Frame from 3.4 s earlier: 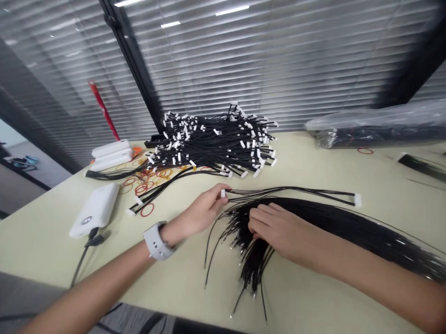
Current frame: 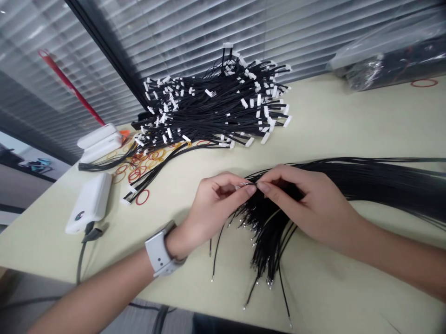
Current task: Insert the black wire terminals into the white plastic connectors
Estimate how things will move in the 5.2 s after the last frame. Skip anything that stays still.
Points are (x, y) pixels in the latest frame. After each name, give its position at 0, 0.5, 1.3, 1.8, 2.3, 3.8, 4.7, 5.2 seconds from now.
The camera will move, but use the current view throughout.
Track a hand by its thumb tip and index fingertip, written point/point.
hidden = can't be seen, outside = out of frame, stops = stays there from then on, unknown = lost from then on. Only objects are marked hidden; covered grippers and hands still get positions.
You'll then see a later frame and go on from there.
left hand: (256, 188)/(255, 193) (253, 188)/(253, 189) (258, 192)/(256, 197) (260, 193)/(259, 194) (256, 185)/(257, 193) (256, 188)/(258, 191) (253, 183)/(255, 188) (253, 183)/(256, 184)
right hand: (261, 185)/(260, 194) (263, 187)/(261, 195) (263, 184)/(261, 191) (262, 181)/(259, 188) (261, 181)/(257, 188) (256, 183)/(248, 183) (264, 180)/(256, 186) (259, 184)/(254, 191)

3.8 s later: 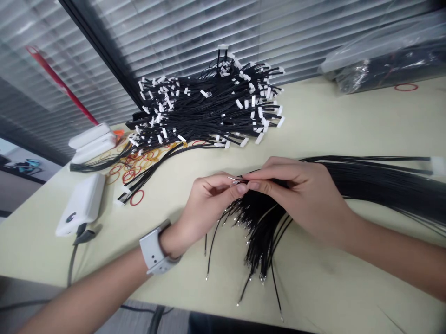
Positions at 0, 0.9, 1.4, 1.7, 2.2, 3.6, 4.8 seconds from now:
black wires with metal terminals: (246, 182) (248, 179) (246, 181) (246, 180) (244, 180) (247, 184) (254, 189)
right hand: (249, 182)/(241, 182) (256, 179)/(250, 185) (252, 183)/(247, 190) (250, 182)/(247, 189) (249, 181)/(245, 185) (253, 184)/(252, 192) (261, 186)/(265, 196)

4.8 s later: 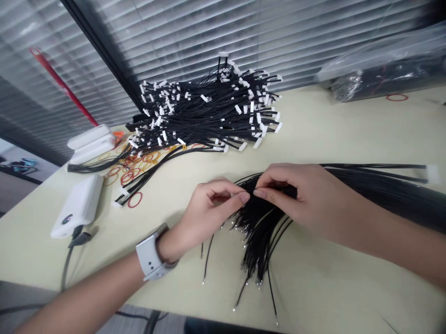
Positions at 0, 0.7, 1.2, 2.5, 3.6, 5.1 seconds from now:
left hand: (250, 194)/(251, 200) (249, 197)/(252, 203) (239, 191)/(241, 175) (241, 192)/(241, 182) (242, 191)/(239, 181) (239, 194)/(239, 183)

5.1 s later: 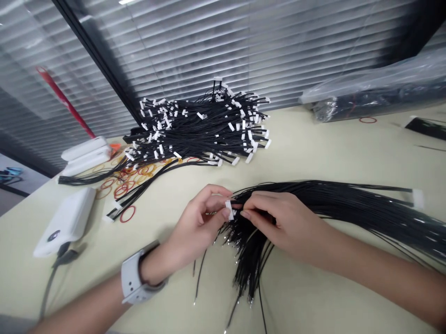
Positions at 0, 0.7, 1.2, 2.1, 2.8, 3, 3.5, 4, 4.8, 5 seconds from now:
black wires with metal terminals: (239, 212) (239, 209) (238, 206) (238, 211) (239, 208) (241, 207) (242, 215) (241, 209) (240, 204) (241, 204)
left hand: (231, 209)/(232, 198) (232, 210)/(233, 200) (234, 206)/(233, 197) (236, 212)/(234, 199) (236, 207)/(236, 191) (237, 205)/(236, 190) (238, 212)/(237, 205) (233, 210)/(239, 196) (231, 203)/(233, 188) (231, 203)/(235, 187)
right hand: (247, 210)/(251, 220) (243, 207)/(245, 217) (244, 207)/(243, 214) (243, 209)/(245, 218) (245, 207)/(242, 216) (249, 206)/(242, 212) (254, 216)/(253, 222) (248, 208)/(248, 217) (248, 204)/(248, 212) (248, 202)/(247, 210)

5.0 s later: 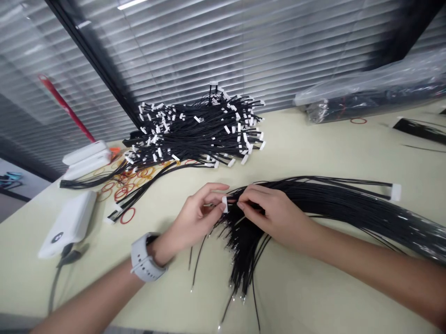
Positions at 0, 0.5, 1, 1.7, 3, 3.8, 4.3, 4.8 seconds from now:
left hand: (225, 203)/(229, 189) (225, 204)/(229, 189) (226, 205)/(230, 190) (228, 206)/(230, 189) (226, 205)/(227, 199) stops
right hand: (241, 203)/(241, 210) (242, 206)/(242, 214) (241, 205)/(242, 213) (238, 202)/(237, 208) (250, 200)/(245, 207) (251, 197)/(254, 207) stops

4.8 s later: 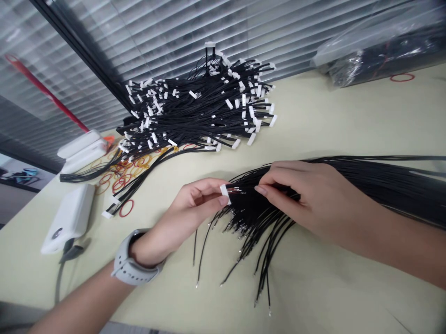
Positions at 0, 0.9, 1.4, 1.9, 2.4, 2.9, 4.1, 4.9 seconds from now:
white plastic connector with attached black wires: (225, 194) (225, 195) (227, 197) (228, 197) (230, 201) (230, 202) (225, 194) (229, 202)
black wires with metal terminals: (252, 189) (251, 190) (251, 189) (250, 193) (244, 197) (243, 198) (248, 197) (251, 207)
left hand: (231, 198)/(234, 190) (230, 198)/(232, 188) (235, 200)/(240, 193) (234, 199)/(239, 191) (238, 205)/(242, 199) (237, 207)/(241, 198) (231, 196)/(235, 186) (235, 206)/(241, 197)
right hand: (263, 186)/(265, 196) (261, 187)/(263, 195) (264, 186)/(266, 197) (259, 190)/(262, 201) (251, 194)/(254, 203) (251, 194)/(251, 205) (257, 197)/(265, 212) (258, 208)/(270, 224)

